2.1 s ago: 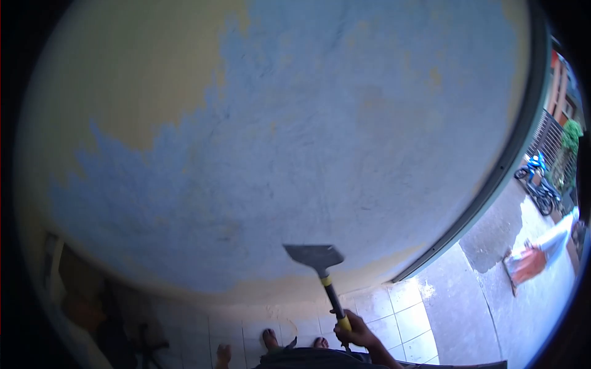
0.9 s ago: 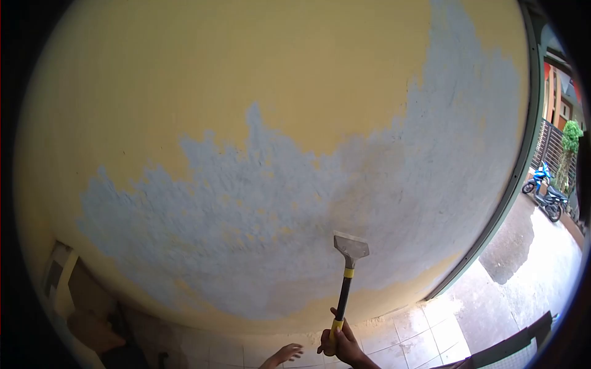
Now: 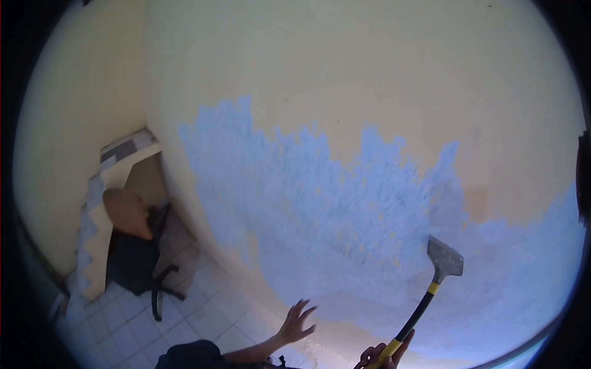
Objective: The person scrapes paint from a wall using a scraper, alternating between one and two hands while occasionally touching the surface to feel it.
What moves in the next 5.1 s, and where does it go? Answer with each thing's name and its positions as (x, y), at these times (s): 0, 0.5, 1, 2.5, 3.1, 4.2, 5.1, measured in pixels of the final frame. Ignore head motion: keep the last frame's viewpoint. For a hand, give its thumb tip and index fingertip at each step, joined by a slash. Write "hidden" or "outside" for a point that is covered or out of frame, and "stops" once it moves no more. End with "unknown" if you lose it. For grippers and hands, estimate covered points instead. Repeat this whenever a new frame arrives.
paint scraper with black and yellow handle: (424, 304) (426, 301) (424, 298) (448, 288) (445, 291) (468, 281) (484, 271)
left hand: (316, 326)/(314, 308) (375, 306)/(372, 272) (366, 304)/(364, 269) (348, 253)/(346, 225) (446, 310)/(466, 301) (473, 294)/(466, 291) (489, 288)/(479, 284)
right hand: (389, 354)/(403, 332) (402, 363)/(414, 333) (399, 347)/(411, 326) (417, 340)/(430, 317) (423, 341)/(433, 322) (444, 337)/(452, 320) (461, 334)/(470, 313)

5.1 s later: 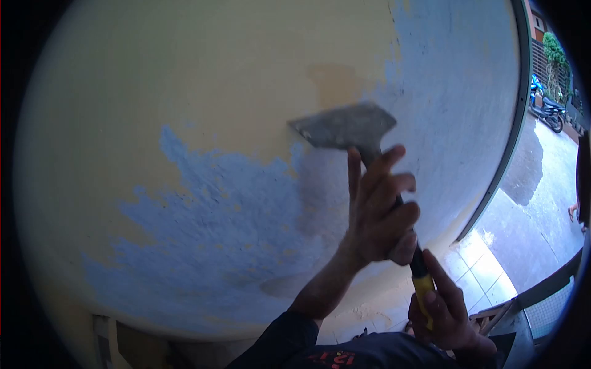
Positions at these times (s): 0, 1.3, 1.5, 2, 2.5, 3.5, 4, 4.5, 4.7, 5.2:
paint scraper with black and yellow handle: (392, 201) (404, 194) (410, 183) (417, 181) (419, 178) (427, 168) (431, 149) (428, 164) (429, 147) (423, 153)
left hand: (416, 231)/(400, 222) (432, 223)/(414, 211) (441, 216)/(420, 204) (448, 208)/(426, 199) (450, 205)/(428, 194) (460, 190)/(435, 180) (466, 176)/(440, 166) (456, 176)/(438, 175) (461, 180)/(438, 167) (454, 175)/(433, 164)
right hand: (431, 295)/(422, 253) (443, 282)/(435, 243) (453, 280)/(441, 239) (465, 270)/(451, 232) (469, 273)/(453, 231) (481, 261)/(465, 217) (485, 254)/(466, 212) (479, 261)/(465, 216) (482, 255)/(468, 208) (475, 256)/(461, 209)

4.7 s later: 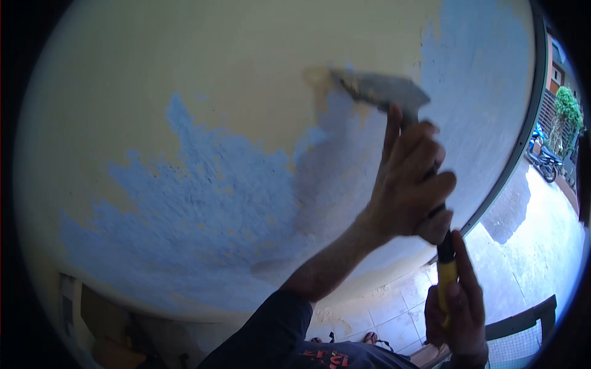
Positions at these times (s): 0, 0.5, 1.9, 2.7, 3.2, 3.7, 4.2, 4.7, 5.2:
paint scraper with black and yellow handle: (428, 173) (421, 178) (439, 124) (443, 149) (453, 125) (457, 143) (425, 213) (422, 220) (420, 218)
left hand: (453, 212)/(431, 194) (448, 207)/(428, 191) (470, 167)/(442, 149) (472, 187)/(445, 166) (484, 157)/(450, 144) (486, 163)/(452, 149) (442, 237)/(426, 219) (437, 246)/(425, 223) (434, 249)/(422, 225)
right hand: (457, 285)/(451, 238) (451, 284)/(445, 237) (476, 264)/(471, 206) (471, 273)/(465, 217) (490, 254)/(472, 203) (496, 256)/(475, 207) (440, 300)/(437, 260) (433, 302)/(434, 264) (434, 300)/(433, 261)

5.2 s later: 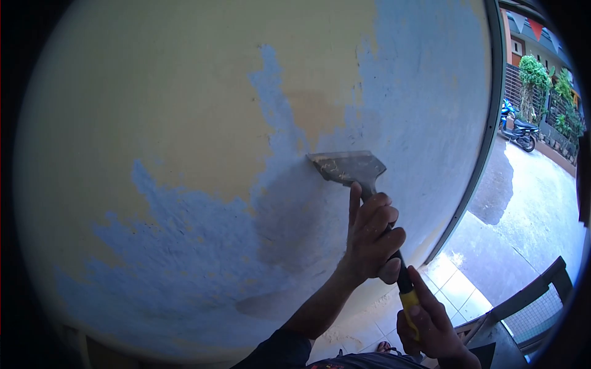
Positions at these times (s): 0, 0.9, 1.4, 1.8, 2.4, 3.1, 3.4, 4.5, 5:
paint scraper with black and yellow handle: (387, 232) (387, 206) (401, 213) (405, 207) (407, 163) (402, 186) (396, 249) (352, 278) (382, 256)
left hand: (402, 260)/(391, 238) (407, 245)/(392, 221) (420, 240)/(404, 225) (427, 231)/(406, 216) (434, 197)/(410, 181) (423, 213)/(403, 199) (412, 269)/(403, 258) (341, 310)/(341, 304) unknown
right hand: (418, 305)/(412, 268) (422, 293)/(416, 254) (437, 297)/(425, 259) (442, 287)/(429, 252) (459, 264)/(439, 220) (444, 277)/(430, 239) (415, 323)/(421, 277) (348, 311)/(335, 312) unknown

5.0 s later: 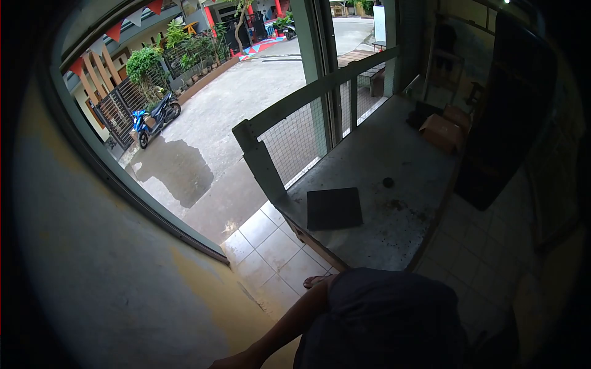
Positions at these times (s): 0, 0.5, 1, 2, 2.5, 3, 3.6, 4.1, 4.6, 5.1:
paint scraper with black and yellow handle: outside (131, 353) (106, 324) (67, 306) (97, 340) (98, 344) (103, 358) (97, 357) (94, 360) (98, 363)

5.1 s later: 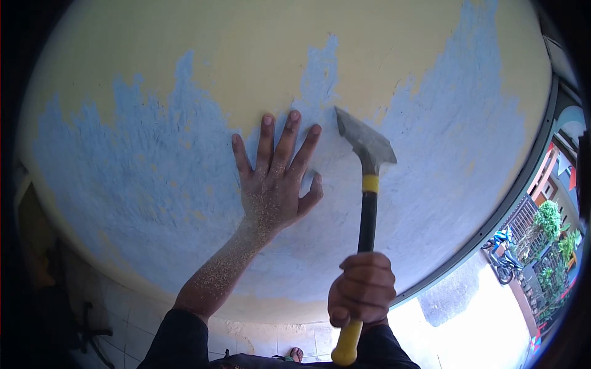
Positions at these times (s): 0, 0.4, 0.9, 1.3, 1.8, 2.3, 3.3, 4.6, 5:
paint scraper with black and yellow handle: (368, 215) (367, 209) (370, 215) (370, 211) (379, 221) (379, 208) (388, 223) (390, 209) (388, 205)
right hand: (337, 299)/(347, 299) (331, 292)/(343, 295) (332, 294)/(347, 299) (339, 296)/(351, 299) (348, 297)/(357, 300) (349, 302)/(359, 303) (354, 293)/(364, 300) (351, 284)/(362, 291) (349, 285)/(359, 292)

